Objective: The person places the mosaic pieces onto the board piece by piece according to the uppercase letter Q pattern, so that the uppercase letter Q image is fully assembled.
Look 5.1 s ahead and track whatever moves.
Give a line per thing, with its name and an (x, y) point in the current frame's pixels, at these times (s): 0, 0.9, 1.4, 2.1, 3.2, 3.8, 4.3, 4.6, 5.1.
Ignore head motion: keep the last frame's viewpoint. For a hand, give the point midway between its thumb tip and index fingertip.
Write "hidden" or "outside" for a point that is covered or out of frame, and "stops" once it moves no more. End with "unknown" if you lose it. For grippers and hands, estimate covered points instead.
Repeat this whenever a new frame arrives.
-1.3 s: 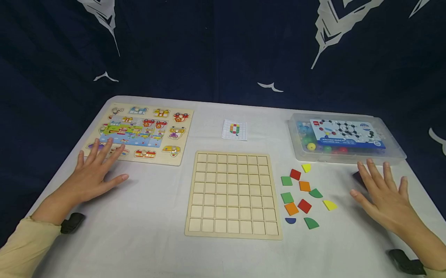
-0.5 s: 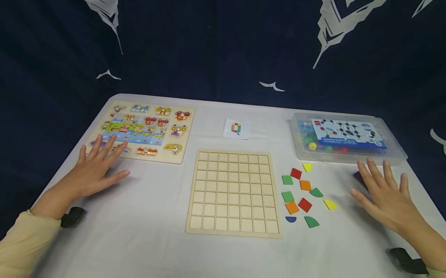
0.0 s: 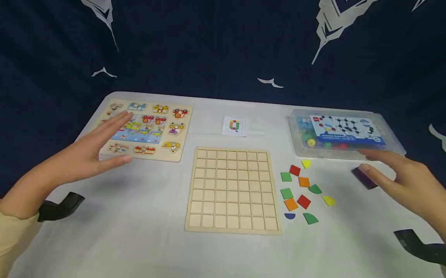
red square tile: (304, 202) (304, 202) (304, 201) (302, 198) (300, 195) (257, 188) (234, 201) (234, 203) (235, 193)
left hand: (137, 140) (198, 196) unknown
right hand: (361, 162) (303, 185) (303, 199) (303, 200) (305, 192) (265, 186) (241, 198) (241, 200) (240, 190)

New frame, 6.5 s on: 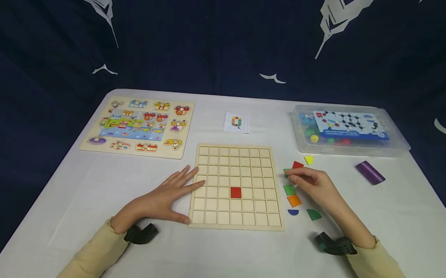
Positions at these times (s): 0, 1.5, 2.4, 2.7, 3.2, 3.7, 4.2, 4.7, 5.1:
green square tile: (290, 189) (271, 175) (246, 179) stops
green square tile: (287, 172) (287, 172) (287, 172) (287, 172) (287, 172) (287, 172) (288, 173) (291, 175) (282, 164)
right hand: (291, 176) (280, 173) (255, 177) (255, 178) (264, 173) (301, 167) (295, 171) (298, 174) (290, 161)

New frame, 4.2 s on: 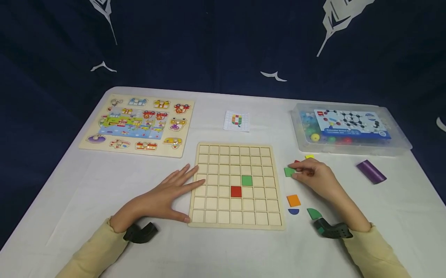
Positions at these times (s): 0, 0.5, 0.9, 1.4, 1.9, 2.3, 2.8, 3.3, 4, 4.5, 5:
green square tile: (289, 172) (292, 174) (283, 164) (247, 166) (246, 170) stops
yellow quarter-circle tile: (333, 197) (333, 197) (333, 197) (333, 197) (333, 197) (333, 197) (333, 197) (333, 197) (335, 194) (320, 189) (263, 160)
right hand: (296, 171) (298, 173) (290, 161) (256, 163) (254, 166) (258, 163) (318, 164) (337, 187) (340, 197) (326, 187) (268, 157)

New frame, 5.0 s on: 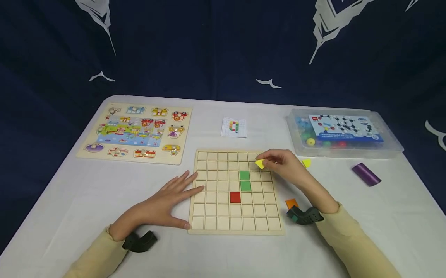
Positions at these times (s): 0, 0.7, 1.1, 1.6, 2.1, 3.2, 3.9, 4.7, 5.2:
yellow quarter-circle tile: (260, 164) (245, 160) (244, 164) stops
red square tile: (296, 168) (296, 168) (296, 168) (296, 168) (296, 168) (296, 168) (294, 168) (281, 157) (238, 155)
right hand: (266, 161) (253, 159) (253, 162) (252, 164) (251, 164) (311, 163) (303, 169) (289, 155) (247, 152)

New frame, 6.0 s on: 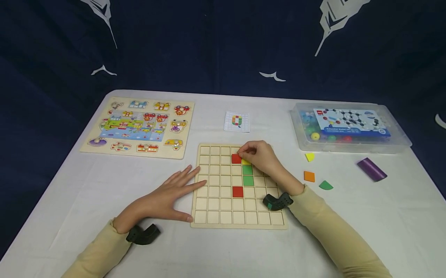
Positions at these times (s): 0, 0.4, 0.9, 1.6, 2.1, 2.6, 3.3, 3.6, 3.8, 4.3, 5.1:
yellow quarter-circle tile: (309, 157) (309, 157) (309, 157) (309, 157) (309, 159) (305, 163) (302, 163) (304, 164) (301, 164) (273, 150) (237, 151)
right hand: (244, 155) (245, 152) (289, 150) (325, 164) (316, 160) (313, 164) (308, 164) (309, 165) (309, 163) (278, 147) (244, 147)

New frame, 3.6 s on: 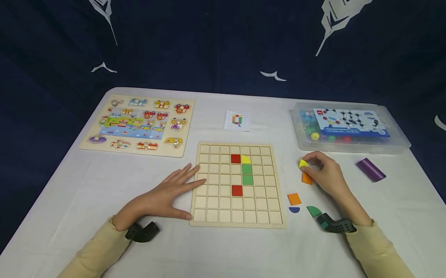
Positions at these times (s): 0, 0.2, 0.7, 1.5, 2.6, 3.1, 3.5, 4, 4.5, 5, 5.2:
yellow quarter-circle tile: (303, 164) (300, 164) (273, 150) (237, 150) (226, 159) stops
orange square tile: (307, 178) (307, 178) (307, 178) (307, 178) (307, 178) (307, 178) (307, 178) (307, 177) (307, 176) (295, 163) (270, 156)
right hand: (308, 165) (308, 163) (277, 147) (244, 147) (231, 155) (256, 148) (308, 157) (310, 176) (309, 176) (300, 160) (277, 153)

